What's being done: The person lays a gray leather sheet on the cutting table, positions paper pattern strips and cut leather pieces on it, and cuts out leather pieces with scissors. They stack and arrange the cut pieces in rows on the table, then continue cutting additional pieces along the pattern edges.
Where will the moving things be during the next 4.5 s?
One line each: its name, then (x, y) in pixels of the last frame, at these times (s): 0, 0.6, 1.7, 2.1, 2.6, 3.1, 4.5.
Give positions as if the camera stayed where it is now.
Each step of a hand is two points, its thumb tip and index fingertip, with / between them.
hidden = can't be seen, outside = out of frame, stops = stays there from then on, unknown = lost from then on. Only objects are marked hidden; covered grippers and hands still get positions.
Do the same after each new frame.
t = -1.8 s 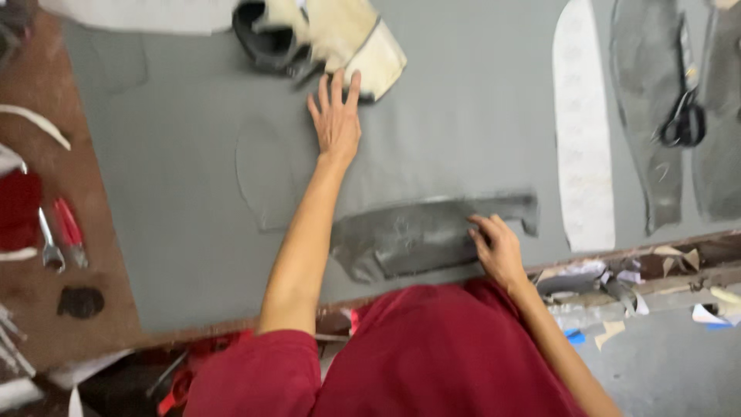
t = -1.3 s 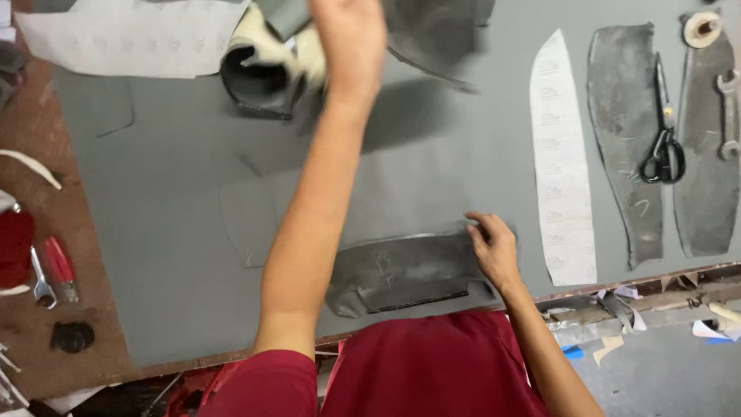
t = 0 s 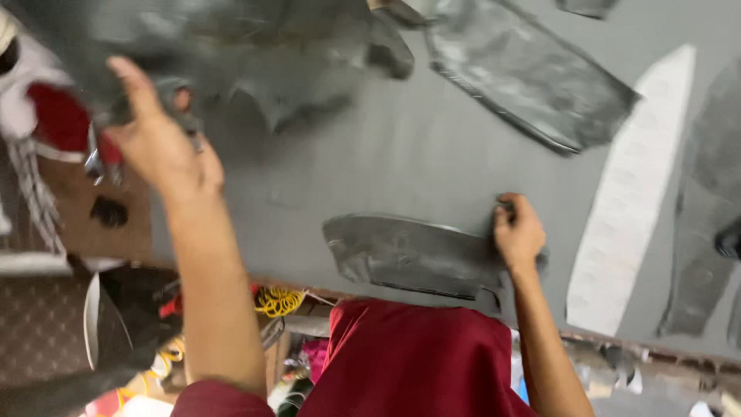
large fringed dark leather piece: (220, 52) (237, 197) (411, 167) (411, 167) (412, 167) (408, 170) (436, 152)
dark leather panel with clipped corners: (530, 72) (530, 72) (530, 72) (505, 74) hidden hidden hidden
leaf-shaped gray leather piece: hidden hidden (286, 159) (258, 147) (223, 125) stops
left hand: (125, 74)/(117, 74) (167, 239)/(167, 239) (286, 152)/(259, 130) (258, 141)/(226, 123) (298, 134)/(277, 110) (294, 143)/(282, 133) (428, 182)/(424, 129)
right hand: (500, 207)/(503, 199) (358, 193)/(361, 182) (585, 186)/(601, 183) (541, 91)/(576, 45) unknown

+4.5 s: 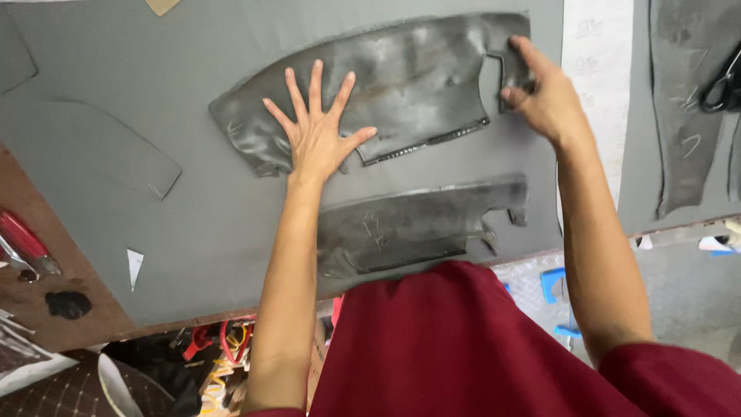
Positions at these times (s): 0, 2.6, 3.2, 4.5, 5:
large fringed dark leather piece: (376, 95) (348, 107) stops
dark leather panel with clipped corners: hidden (247, 169) (179, 250) (208, 254) (196, 263)
left hand: (379, 134)/(351, 76) (190, 300)/(174, 296) (86, 323)/(96, 303) (138, 265)/(126, 262) (127, 259)/(110, 251)
right hand: (502, 93)/(515, 34) (258, 127)/(261, 118) (256, 244)/(276, 242) (280, 272)/(283, 252) (279, 275)/(278, 260)

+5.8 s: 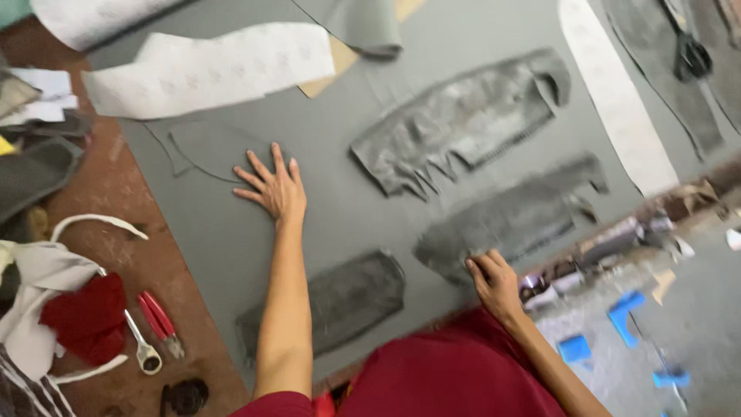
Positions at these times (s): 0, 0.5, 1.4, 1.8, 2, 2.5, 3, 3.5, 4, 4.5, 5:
dark leather panel marked R: hidden outside (428, 60) (274, 195) (294, 211) (293, 210) (294, 211) (284, 215) stops
leaf-shaped gray leather piece: (232, 151) (162, 49) hidden hidden hidden hidden hidden hidden hidden (176, 44) hidden
wide irregular white strip: (211, 72) (232, 56) (246, 72) (246, 72) (246, 72) (246, 72) (246, 72) (246, 72) (246, 72) (246, 72) hidden
left hand: (295, 161)/(274, 144) (260, 54)/(227, 38) (288, 203)/(279, 194) (152, 284)/(149, 266) (196, 269)/(186, 265) (209, 238)/(191, 230) (215, 232)/(211, 230) (224, 258)/(198, 239) (230, 256)/(198, 236) (291, 248)/(272, 223) (300, 234)/(277, 210)
right hand: (470, 263)/(471, 260) (452, 52)/(476, 11) (433, 13)/(434, 23) (340, 128)/(330, 112) (358, 164)/(351, 134) (342, 218)/(344, 189) (356, 194)/(368, 193) (352, 206)/(355, 175) (359, 203)/(357, 180) (406, 201)/(407, 187) (441, 225)/(441, 214)

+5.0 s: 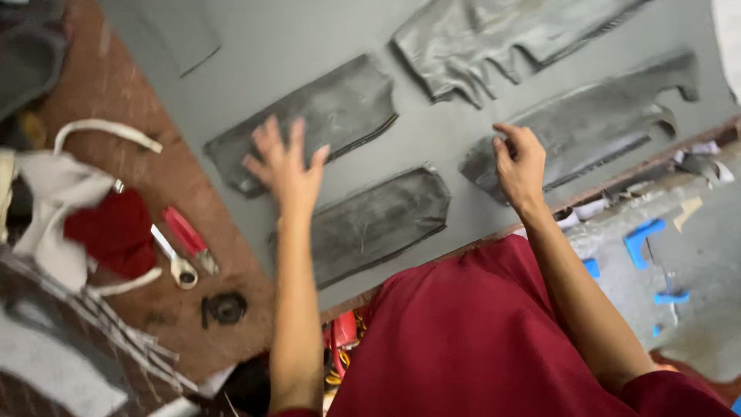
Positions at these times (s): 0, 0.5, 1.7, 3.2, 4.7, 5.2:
left hand: (325, 150)/(299, 120) (324, 138)/(286, 107) (245, 183)/(220, 178) (328, 239)/(300, 220) (400, 207)/(391, 186) (496, 194)/(504, 165)
right hand: (493, 139)/(494, 126) (370, 117)/(355, 55) (378, 105)/(366, 70) (435, 213)/(425, 165) (469, 242)/(470, 233) (541, 212)/(545, 207)

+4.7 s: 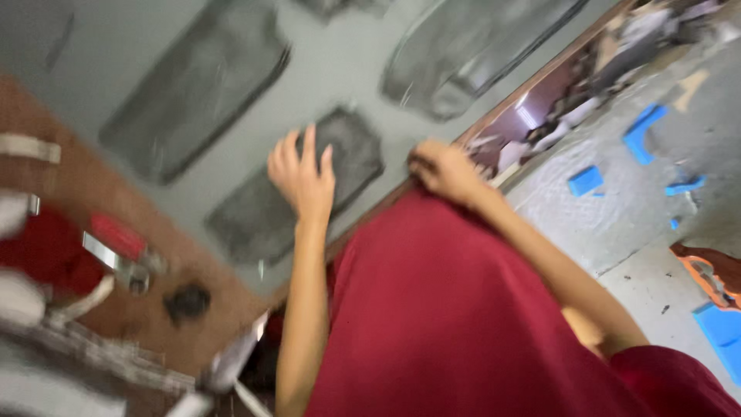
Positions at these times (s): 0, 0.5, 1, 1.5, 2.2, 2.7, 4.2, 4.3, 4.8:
narrow notched dark leather piece: (486, 41) (486, 41) (507, 4) (497, 19) (499, 4) stops
large fringed dark leather piece: (342, 6) (342, 6) (342, 6) (342, 6) outside outside outside stops
left hand: (330, 150)/(311, 128) (423, 105)/(419, 66) (515, 36)/outside (501, 26)/outside outside outside outside outside outside
right hand: (415, 168)/(414, 159) (484, 113)/(487, 106) outside outside outside outside outside outside outside

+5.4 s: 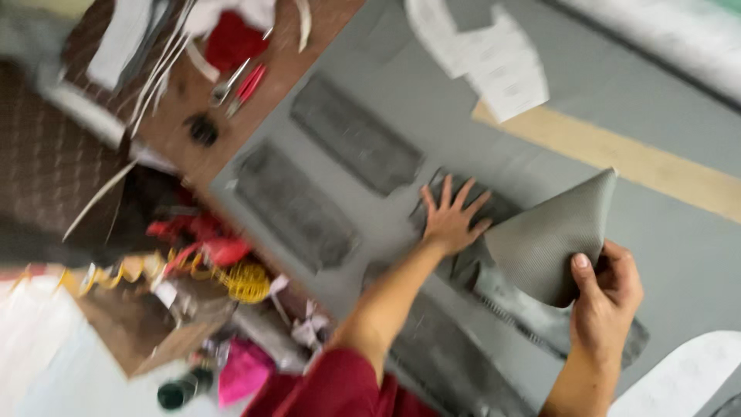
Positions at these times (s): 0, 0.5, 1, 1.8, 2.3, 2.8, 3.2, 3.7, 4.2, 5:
narrow notched dark leather piece: (446, 347) (446, 347) (447, 361) (521, 311) (537, 315) hidden hidden hidden hidden hidden
large fringed dark leather piece: (509, 295) (509, 295) (509, 295) (509, 288) (496, 297) (516, 94) (549, 66) stops
dark leather panel with clipped corners: (295, 205) (295, 205) (295, 211) (363, 154) (443, 68) hidden hidden hidden hidden hidden
dark leather panel marked R: (355, 134) (355, 134) (355, 134) (359, 140) (436, 73) hidden hidden hidden hidden hidden
curled gray leather offcut with white backing: (553, 241) (443, 286) (432, 315) (518, 251) (510, 256) (466, 61) (481, 75) stops
left hand: (489, 222)/(487, 190) (421, 324)/(428, 275) (302, 219)/(318, 185) (364, 152)/(390, 130) (436, 40)/(447, 6) (408, 124)/(406, 112) (396, 154)/(398, 138) (451, 250)/(468, 233) outside outside
right hand: (579, 257)/(587, 246) (444, 315)/(452, 292) (443, 372)/(477, 336) (524, 294)/(566, 251) (531, 283)/(545, 271) (532, 47)/(533, 31) (412, 194)/(427, 168) (419, 378)/(432, 372) outside outside

